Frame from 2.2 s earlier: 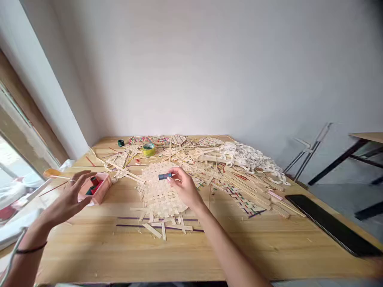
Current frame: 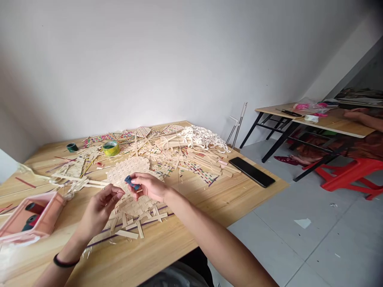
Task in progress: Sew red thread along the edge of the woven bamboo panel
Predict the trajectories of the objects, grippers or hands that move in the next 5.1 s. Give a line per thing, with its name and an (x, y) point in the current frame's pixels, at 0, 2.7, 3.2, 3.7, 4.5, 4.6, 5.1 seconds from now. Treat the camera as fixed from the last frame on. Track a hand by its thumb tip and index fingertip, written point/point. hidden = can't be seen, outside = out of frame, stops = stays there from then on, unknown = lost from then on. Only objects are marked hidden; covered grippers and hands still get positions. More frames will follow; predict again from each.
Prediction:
dark blue thread spool: (133, 183) (175, 159) (178, 157) (157, 169) (142, 188) (144, 186) (151, 175)
left hand: (126, 193)/(124, 198) (74, 179)/(69, 179) unknown
right hand: (129, 182)/(129, 183) (169, 146)/(170, 151) (174, 146)/(174, 150) (149, 162)/(149, 162) (133, 181)/(130, 178) (134, 179)/(132, 177) (144, 167)/(143, 166)

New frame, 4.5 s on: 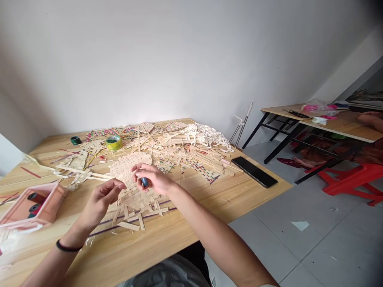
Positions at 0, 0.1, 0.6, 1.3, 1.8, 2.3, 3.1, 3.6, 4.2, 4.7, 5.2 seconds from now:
dark blue thread spool: (144, 183) (146, 180) (154, 170) (146, 173) (140, 178) (141, 179) (145, 177) (146, 175) (143, 180) (143, 179) (145, 175)
left hand: (123, 185)/(123, 192) (119, 183)/(120, 189) (97, 173)/(93, 181) (122, 186)/(120, 189) (121, 187)/(121, 186) (122, 184)/(121, 187) (122, 183)/(120, 191) (128, 190)/(127, 198) (118, 182)/(120, 190) (123, 184)/(123, 186) (128, 189)/(128, 191)
right hand: (136, 175)/(133, 172) (137, 173)/(134, 171) (147, 162)/(146, 161) (133, 181)/(131, 174) (124, 186)/(127, 184) (125, 188)/(127, 187) (133, 179)/(135, 183) (132, 175)/(139, 186) (132, 184)/(132, 185) (131, 182)/(133, 185) (133, 177)/(134, 181)

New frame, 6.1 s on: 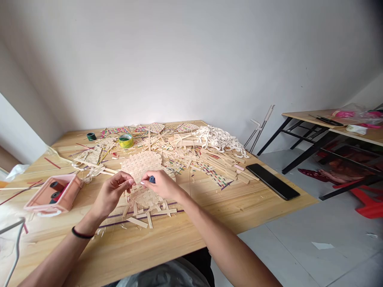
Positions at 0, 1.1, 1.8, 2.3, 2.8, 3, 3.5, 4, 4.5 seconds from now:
left hand: (135, 180)/(134, 184) (139, 185)/(142, 179) (137, 182)/(136, 186) (134, 182)/(132, 182) (134, 182)/(132, 183) (135, 183)/(133, 185) (135, 183)/(133, 185) (137, 186)/(137, 184) (140, 194)/(142, 196)
right hand: (141, 183)/(142, 186) (139, 186)/(139, 186) (142, 181)/(143, 185) (136, 185)/(138, 186) (137, 184)/(137, 185) (140, 182)/(139, 184) (133, 192)/(136, 191) (139, 180)/(140, 185) (140, 181)/(139, 183)

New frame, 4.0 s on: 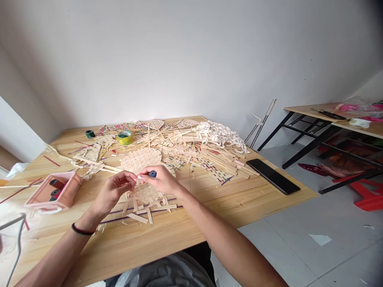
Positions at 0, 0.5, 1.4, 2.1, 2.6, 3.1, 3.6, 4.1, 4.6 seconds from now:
left hand: (137, 183)/(136, 181) (139, 191)/(142, 193) (135, 183)/(128, 190) (133, 177)/(133, 178) (135, 180)/(134, 181) (136, 178)/(132, 184) (137, 182)/(134, 189) (134, 176)/(132, 180) (134, 177)/(130, 187)
right hand: (138, 177)/(139, 182) (139, 178)/(138, 180) (135, 182)/(133, 178) (138, 181)/(138, 182) (135, 185)/(136, 186) (139, 176)/(139, 179) (139, 175)/(140, 179) (143, 175)/(146, 181) (143, 173)/(144, 181)

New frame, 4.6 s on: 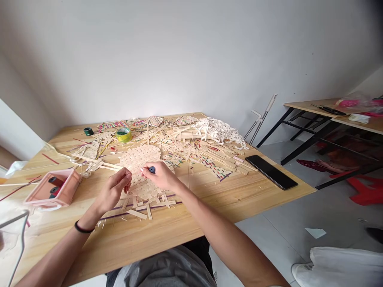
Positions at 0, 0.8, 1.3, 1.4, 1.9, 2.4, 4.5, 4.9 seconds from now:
dark blue thread spool: (152, 170) (153, 169) (149, 173) (148, 173) (153, 170) (146, 176) (142, 172) (134, 166)
left hand: (133, 174)/(129, 184) (135, 177)/(134, 184) (133, 176)/(134, 180) (134, 177)/(135, 180) (136, 179)/(137, 182) (131, 174)/(131, 180) (112, 160)/(115, 150) (137, 171)/(135, 162)
right hand: (142, 170)/(143, 177) (143, 170)/(145, 180) (134, 179)/(132, 176) (132, 181)/(130, 174) (138, 170)/(137, 177) (139, 181)/(138, 176) (137, 173)/(138, 165) (145, 165)/(145, 159)

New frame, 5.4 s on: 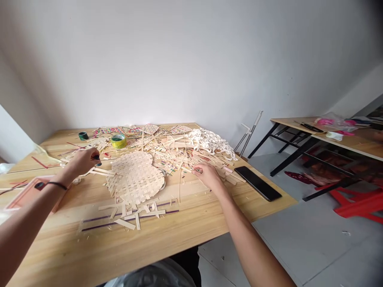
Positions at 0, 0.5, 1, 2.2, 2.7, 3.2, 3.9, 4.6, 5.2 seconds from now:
left hand: (100, 158)/(98, 157) (106, 155)/(103, 149) (123, 170)/(123, 167) (129, 182)/(128, 187) (128, 183)/(126, 191) (129, 183)/(126, 190) (124, 177)/(121, 186) (113, 170)/(111, 176) (123, 175)/(122, 180)
right hand: (193, 172)/(192, 170) (197, 170)/(194, 171) (183, 166)/(181, 167) (134, 182)/(133, 182) (133, 185)/(134, 186) (135, 183)/(137, 185) (141, 179)/(142, 180) (145, 177)/(146, 176) (144, 180)/(143, 177)

